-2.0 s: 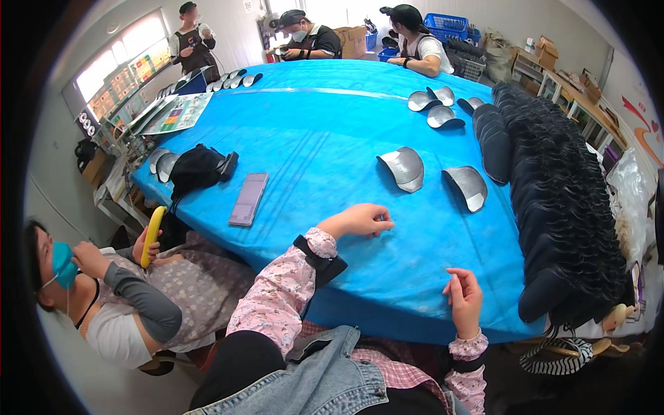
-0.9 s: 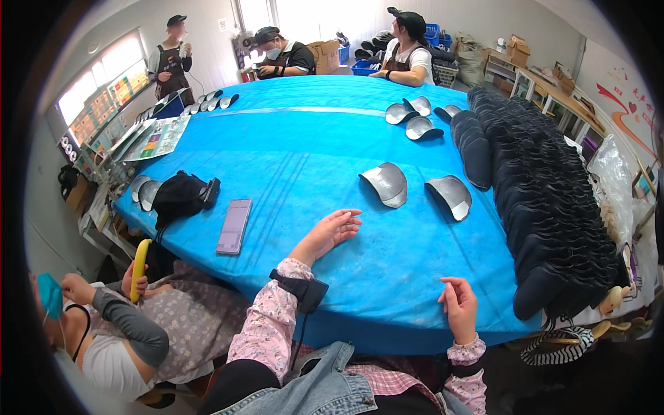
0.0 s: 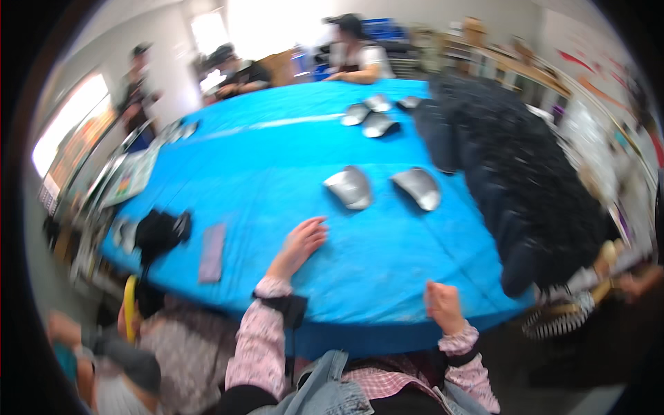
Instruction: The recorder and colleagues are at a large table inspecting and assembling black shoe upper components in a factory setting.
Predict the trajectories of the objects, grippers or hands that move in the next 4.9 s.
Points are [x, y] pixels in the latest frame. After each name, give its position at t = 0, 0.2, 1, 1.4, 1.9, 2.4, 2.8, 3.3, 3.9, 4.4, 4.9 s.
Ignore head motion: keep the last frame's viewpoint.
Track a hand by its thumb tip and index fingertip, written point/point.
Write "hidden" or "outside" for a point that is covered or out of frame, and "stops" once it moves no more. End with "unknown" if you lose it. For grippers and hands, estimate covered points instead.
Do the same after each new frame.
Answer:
left hand: [311, 222]/[321, 217] [297, 228]/[305, 222] [295, 224]/[305, 220] [297, 226]/[305, 219] [296, 225]/[304, 219] [299, 226]/[308, 222] [301, 228]/[310, 222] [295, 225]/[310, 220] [290, 225]/[304, 219] [287, 227]/[302, 221] unknown
right hand: [427, 280]/[429, 299] [409, 282]/[416, 304] [407, 284]/[414, 307] [407, 283]/[414, 307] [406, 284]/[414, 305] [411, 284]/[416, 304] [514, 327]/[454, 339] [591, 265]/[541, 329] [564, 183]/[558, 225] [573, 192]/[559, 226] [571, 198]/[553, 228]

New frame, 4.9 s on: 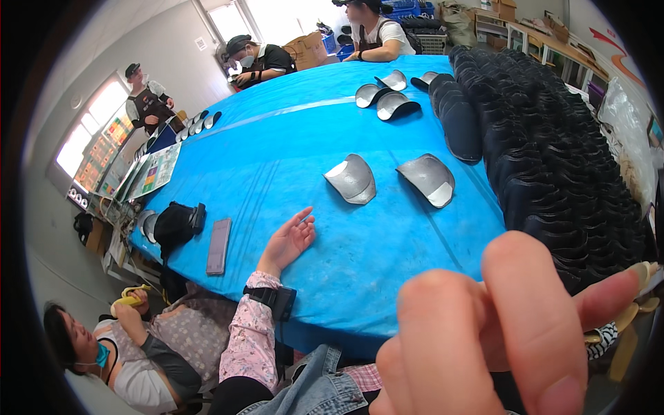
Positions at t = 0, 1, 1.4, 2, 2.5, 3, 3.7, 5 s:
right hand: [619, 279]/[545, 357] [558, 325]/[489, 349] [636, 301]/[629, 295] [652, 235]/[600, 293] [659, 246]/[608, 303] unknown

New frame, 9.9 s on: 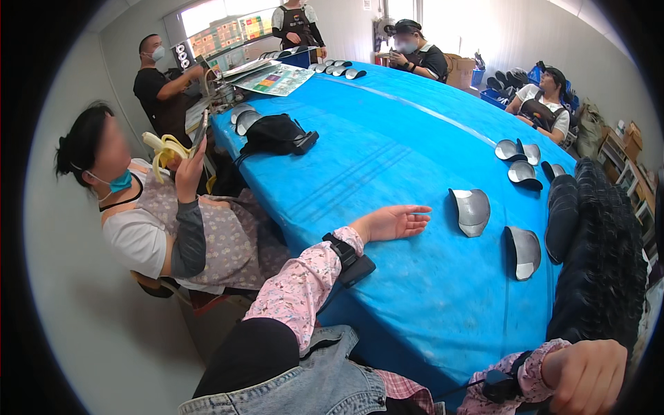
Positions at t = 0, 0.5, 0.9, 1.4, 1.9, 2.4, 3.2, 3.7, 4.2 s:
left hand: [416, 203]/[431, 208] [416, 204]/[432, 209] [409, 206]/[422, 211] [472, 231]/[480, 242] [471, 240]/[479, 243] [473, 249]/[477, 249] stops

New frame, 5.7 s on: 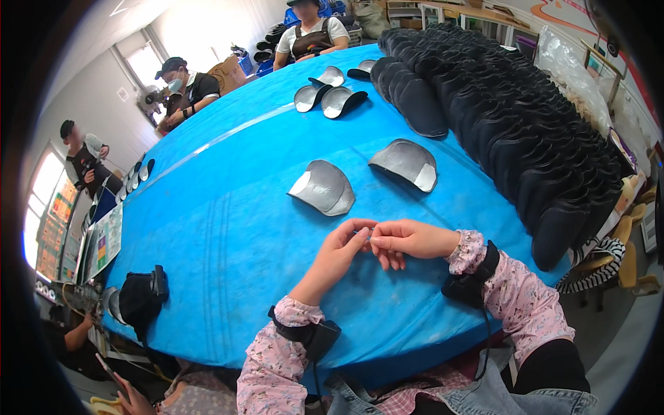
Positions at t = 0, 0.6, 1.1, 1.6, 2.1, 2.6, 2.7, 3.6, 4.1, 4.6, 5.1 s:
left hand: [367, 228]/[376, 223] [362, 229]/[369, 224] [366, 229]/[374, 225] [357, 228]/[365, 223] [366, 236]/[367, 228] [371, 240]/[379, 235] [366, 238]/[373, 238] [278, 285]/[283, 280] [232, 329]/[228, 321] [225, 324]/[212, 315] [240, 335]/[222, 325]
right hand: [376, 238]/[377, 252] [373, 226]/[367, 250] [375, 228]/[372, 250] [369, 231]/[366, 250] [369, 234]/[382, 254] [383, 238]/[380, 263] [382, 241]/[378, 261] [402, 214]/[400, 227] [416, 224]/[417, 232] [437, 302]/[430, 297] [435, 311]/[437, 297]

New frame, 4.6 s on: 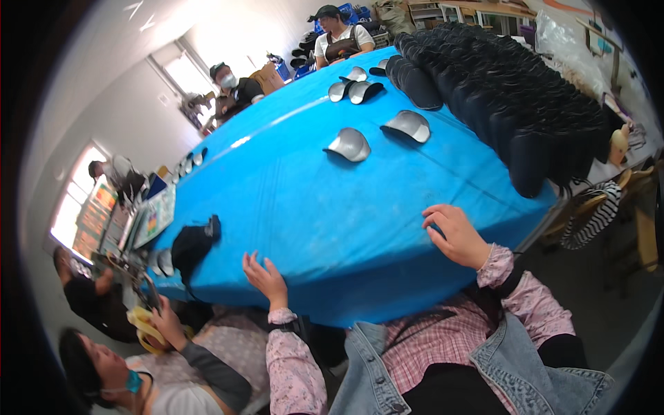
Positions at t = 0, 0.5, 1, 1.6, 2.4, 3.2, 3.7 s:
left hand: [266, 257]/[256, 250] [277, 267]/[263, 258] [278, 270]/[263, 260] [328, 206]/[326, 192] [158, 330]/[162, 321] [148, 339]/[151, 324] [157, 337]/[153, 335]
right hand: [434, 225]/[428, 221] [438, 242]/[435, 222] [404, 228]/[405, 226] [381, 209]/[378, 217] [379, 207]/[374, 214] stops

